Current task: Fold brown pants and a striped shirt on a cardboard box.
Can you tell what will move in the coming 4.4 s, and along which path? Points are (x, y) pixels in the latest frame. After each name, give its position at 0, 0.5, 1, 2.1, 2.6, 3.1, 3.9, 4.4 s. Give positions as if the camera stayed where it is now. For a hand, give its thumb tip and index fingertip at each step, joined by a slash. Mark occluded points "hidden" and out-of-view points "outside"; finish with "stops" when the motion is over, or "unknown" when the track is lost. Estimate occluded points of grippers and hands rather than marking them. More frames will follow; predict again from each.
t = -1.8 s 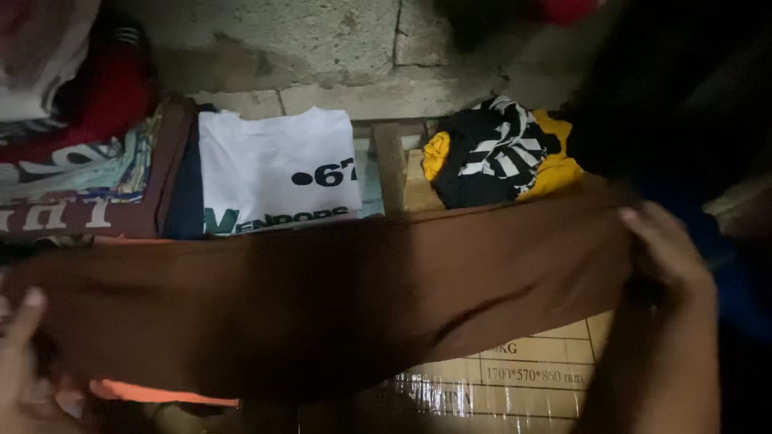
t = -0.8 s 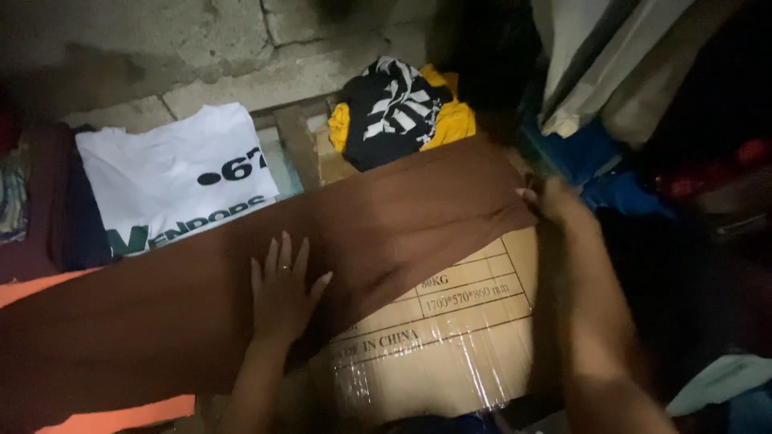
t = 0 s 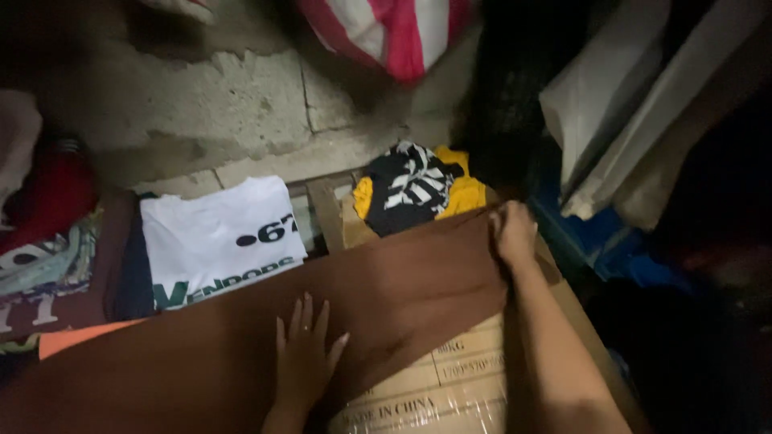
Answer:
brown pants: (277, 335) (291, 342) (342, 321) (332, 316) (349, 367) (338, 382) (319, 353) (317, 327)
left hand: (345, 336)/(323, 303) (356, 343)/(326, 305) outside outside outside outside outside/(278, 430) outside
right hand: (495, 212)/(505, 208) (501, 231)/(532, 251) (510, 232)/(538, 229) (516, 219)/(535, 227) (545, 255)/(544, 239) (531, 264)/(549, 264) (497, 68)/(479, 59) (538, 98)/(523, 84)

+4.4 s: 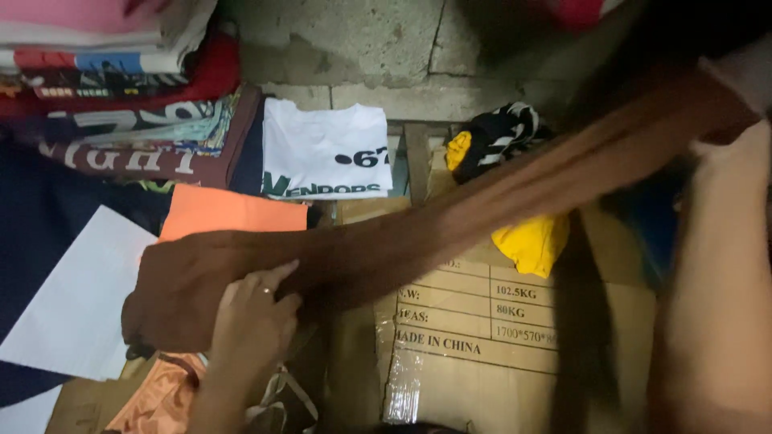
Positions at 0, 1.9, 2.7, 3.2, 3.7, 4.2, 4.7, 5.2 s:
brown pants: (404, 241) (437, 117) (421, 272) (417, 270) (405, 269) (419, 275) (408, 270) (391, 263)
right hand: (706, 73)/(691, 55) outside (687, 353)/(717, 330) (722, 418)/(731, 420) (664, 318)/(686, 333) (678, 345)/(697, 338) (631, 299)/(646, 259) (488, 285)/(489, 245)

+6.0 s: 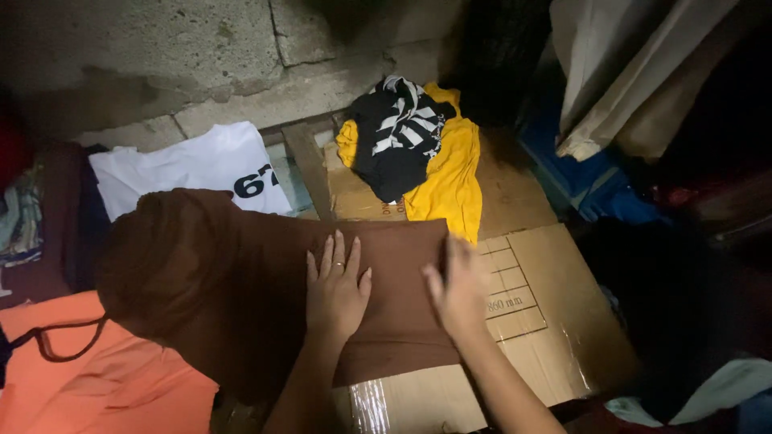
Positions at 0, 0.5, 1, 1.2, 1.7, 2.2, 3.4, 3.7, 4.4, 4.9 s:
brown pants: (283, 295) (334, 298) (388, 319) (393, 324) (390, 314) (398, 317) (391, 313) (393, 310) (378, 322) (384, 320)
left hand: (368, 270)/(353, 237) (401, 271)/(378, 232) (313, 276)/(289, 260) (256, 277)/(222, 276) (189, 263)/(171, 268) (296, 310)/(282, 295) (197, 279)/(185, 269) (233, 267)/(206, 270) (236, 324)/(213, 325) (233, 323)/(205, 312)
right hand: (422, 271)/(450, 240) (498, 260)/(518, 252) (473, 256)/(491, 235) (431, 269)/(442, 244) (432, 267)/(442, 246) (434, 267)/(445, 247) (291, 318)/(280, 290) (289, 284)/(287, 269) (258, 294)/(254, 275) (267, 261)/(291, 253)

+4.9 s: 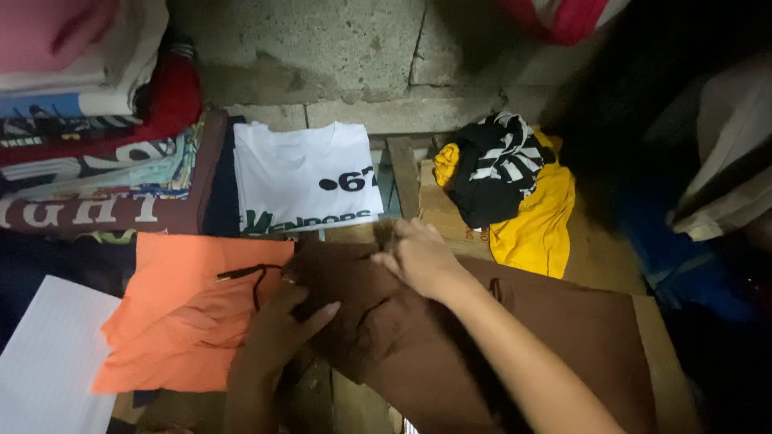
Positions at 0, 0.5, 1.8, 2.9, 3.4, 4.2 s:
left hand: (330, 311)/(305, 293) (332, 311)/(310, 291) (314, 294)/(303, 277) (399, 279)/(395, 242) (364, 254)/(354, 227) (310, 313)/(301, 289)
right hand: (376, 263)/(396, 261) (393, 247)/(384, 224) (439, 258)/(441, 251) (414, 283)/(417, 248) (413, 283)/(419, 251) (385, 272)/(383, 254)

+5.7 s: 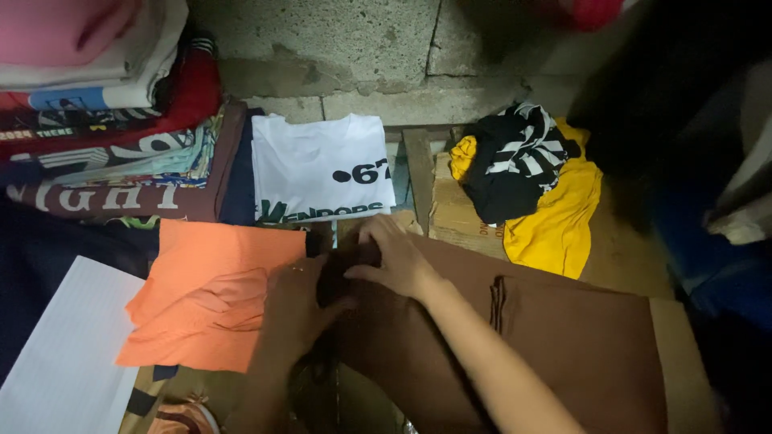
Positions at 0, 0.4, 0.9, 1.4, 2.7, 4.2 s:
brown pants: (482, 344) (482, 343) (475, 346) (471, 338) (466, 337) (453, 328)
left hand: (347, 302)/(331, 255) (319, 307)/(329, 275) (314, 289)/(322, 256) (362, 244)/(354, 202) (356, 255)/(340, 225) (525, 304)/(513, 277)
right hand: (354, 274)/(364, 237) (411, 262)/(397, 254) (386, 249)/(386, 243) (437, 253)/(446, 240) (443, 267)/(453, 247) (542, 326)/(573, 287)

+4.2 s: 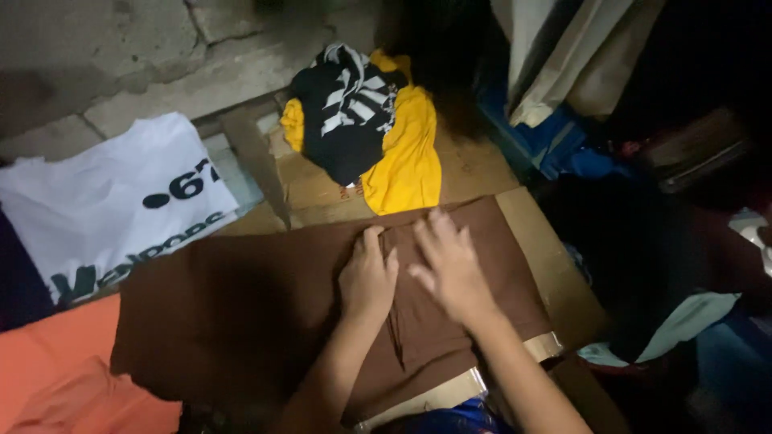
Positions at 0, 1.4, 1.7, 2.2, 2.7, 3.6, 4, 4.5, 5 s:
brown pants: (338, 307) (339, 310) (342, 309) (328, 306) (330, 305) (351, 308) (357, 316) (352, 314) (364, 315)
left hand: (396, 251)/(376, 230) (370, 255)/(368, 243) (365, 253)/(366, 238) (433, 296)/(401, 247) (429, 297)/(399, 249) (313, 276)/(280, 239) (265, 255)/(243, 239) (133, 246)/(92, 242) (190, 283)/(156, 277)
right hand: (416, 264)/(428, 217) (386, 244)/(388, 231) (386, 245)/(387, 229) (445, 239)/(461, 199) (433, 264)/(443, 225) (465, 221)/(483, 191) (468, 226)/(487, 198) (465, 227)/(485, 200) (463, 227)/(481, 200)

